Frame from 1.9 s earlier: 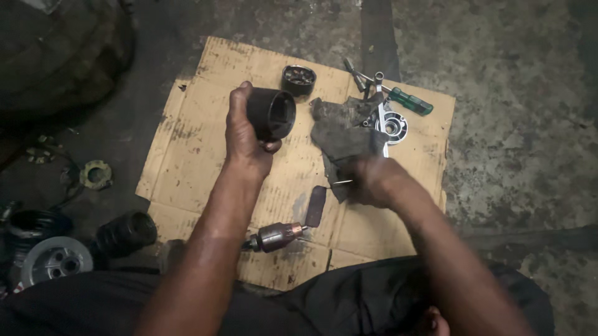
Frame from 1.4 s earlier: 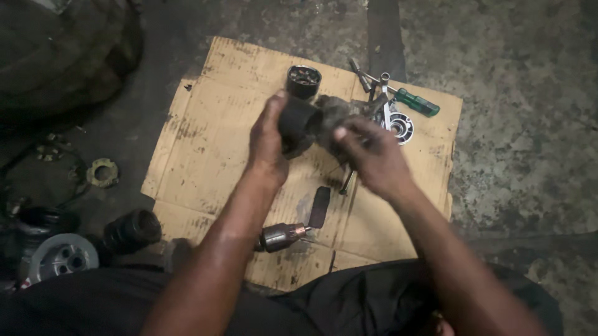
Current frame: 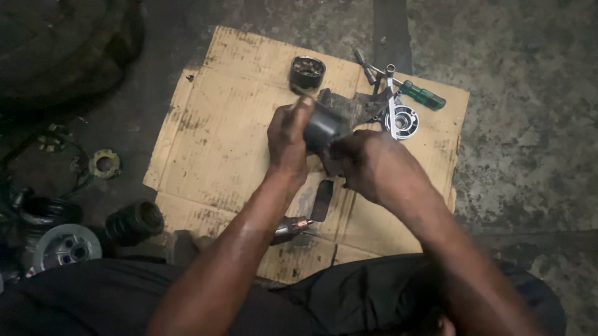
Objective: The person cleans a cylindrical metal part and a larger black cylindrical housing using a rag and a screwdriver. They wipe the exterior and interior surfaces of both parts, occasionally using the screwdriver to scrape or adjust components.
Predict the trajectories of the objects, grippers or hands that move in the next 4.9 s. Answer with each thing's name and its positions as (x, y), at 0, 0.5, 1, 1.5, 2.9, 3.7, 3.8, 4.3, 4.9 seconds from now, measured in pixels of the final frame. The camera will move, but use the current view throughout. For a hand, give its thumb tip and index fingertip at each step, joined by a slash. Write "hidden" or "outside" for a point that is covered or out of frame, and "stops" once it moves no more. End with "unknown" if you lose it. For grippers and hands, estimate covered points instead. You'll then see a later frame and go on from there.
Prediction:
black cylindrical housing: (322, 129) (302, 118) (301, 119) (331, 131) (312, 119) (286, 108) (289, 109) (305, 120) (283, 106)
dirty gray rag: (342, 117) (329, 133) (326, 132) (352, 115) (330, 141) (316, 128) (316, 134) (337, 125) (311, 134)
left hand: (303, 101)/(308, 105) (279, 90)/(298, 97) (279, 88)/(300, 93) (309, 101)/(322, 104) (292, 88)/(306, 95) (262, 76)/(289, 83) (265, 76)/(295, 85) (283, 90)/(297, 95) (259, 77)/(281, 82)
right hand: (343, 162)/(340, 155) (342, 152)/(339, 142) (340, 145)/(339, 129) (336, 164)/(338, 150) (339, 157)/(330, 145) (342, 132)/(336, 122) (337, 136)/(329, 125) (325, 161)/(320, 134) (336, 142)/(329, 128)

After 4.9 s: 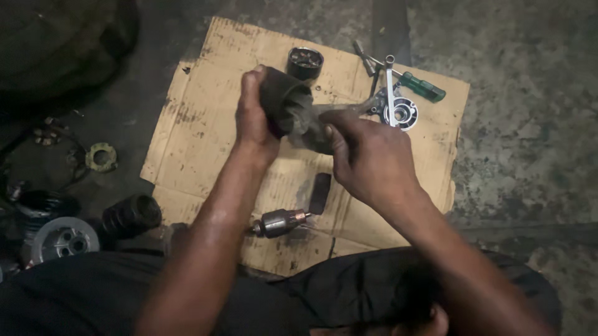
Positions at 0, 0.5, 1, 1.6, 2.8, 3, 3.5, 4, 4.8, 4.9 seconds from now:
black cylindrical housing: (282, 98) (315, 115) (295, 99) (311, 112) (364, 105) (385, 104) (373, 116) (387, 110) (312, 98) (293, 90)
dirty gray rag: (310, 126) (341, 127) (308, 125) (316, 148) (349, 117) (363, 130) (346, 132) (360, 122) (325, 136) (315, 121)
left hand: (257, 68)/(280, 74) (294, 83)/(304, 92) (266, 66)/(292, 73) (294, 81)/(299, 93) (365, 130)/(338, 103) (352, 118)/(351, 101) (348, 136)/(351, 129) (353, 120)/(348, 125) (291, 86)/(309, 81) (269, 82)/(301, 77)
right hand: (335, 134)/(328, 120) (325, 147)/(326, 134) (322, 142)/(317, 126) (332, 148)/(332, 137) (408, 77)/(354, 92) (425, 69)/(371, 85) (396, 78)/(363, 95) (412, 73)/(369, 94) (336, 113)/(327, 101) (317, 127)/(324, 107)

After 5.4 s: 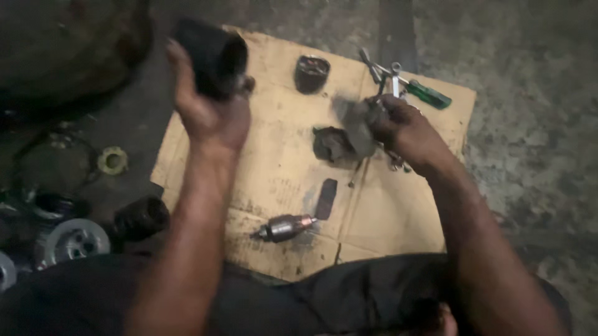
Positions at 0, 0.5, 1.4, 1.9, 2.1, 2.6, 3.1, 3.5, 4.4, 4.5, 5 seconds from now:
black cylindrical housing: (211, 59) (256, 74) (298, 89) (297, 91) (293, 91) (297, 92) (317, 107) (322, 104) (317, 97) (311, 101) (330, 105)
dirty gray rag: (347, 133) (348, 126) (326, 174) stops
small screwdriver: hidden hidden hidden hidden (368, 130) (352, 128) (352, 134) (346, 137) (340, 131) (336, 137) hidden
left hand: (171, 56)/(202, 38) (216, 70)/(254, 52) (258, 84)/(303, 62) (257, 87)/(293, 63) (256, 87)/(288, 63) (257, 86)/(295, 62) (282, 92)/(323, 80) (286, 90)/(328, 84) (283, 79)/(331, 78) (274, 85)/(320, 80) (296, 90)/(339, 90)
right hand: (377, 127)/(370, 120) (372, 103)/(361, 98) (331, 186)/(321, 182) (378, 109)/(385, 71) (371, 139)/(357, 119) (347, 134)/(343, 120) (339, 133)/(337, 120) (333, 138)/(334, 127) (341, 150)/(334, 119) (336, 155)/(332, 124) (332, 143)/(340, 129)

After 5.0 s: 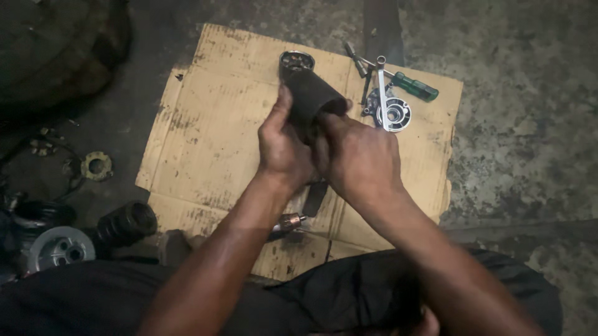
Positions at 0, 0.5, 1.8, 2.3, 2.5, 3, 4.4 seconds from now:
black cylindrical housing: (314, 102) (295, 101) (278, 93) (270, 87) (273, 91) (268, 101) (293, 110)
small screwdriver: hidden hidden (370, 90) (327, 108) (324, 111) (322, 123) (323, 132)
left hand: (278, 88)/(323, 86) (258, 90)/(297, 83) (254, 78)/(276, 81) (231, 69)/(264, 75) (239, 71)/(271, 83) (228, 73)/(263, 79) (279, 85)/(294, 102)
right hand: (318, 141)/(326, 126) (320, 142)/(319, 128) (356, 94)/(357, 67) (323, 113)/(321, 98) (318, 116)/(313, 98) (318, 125)/(315, 116) (313, 140)/(310, 126)

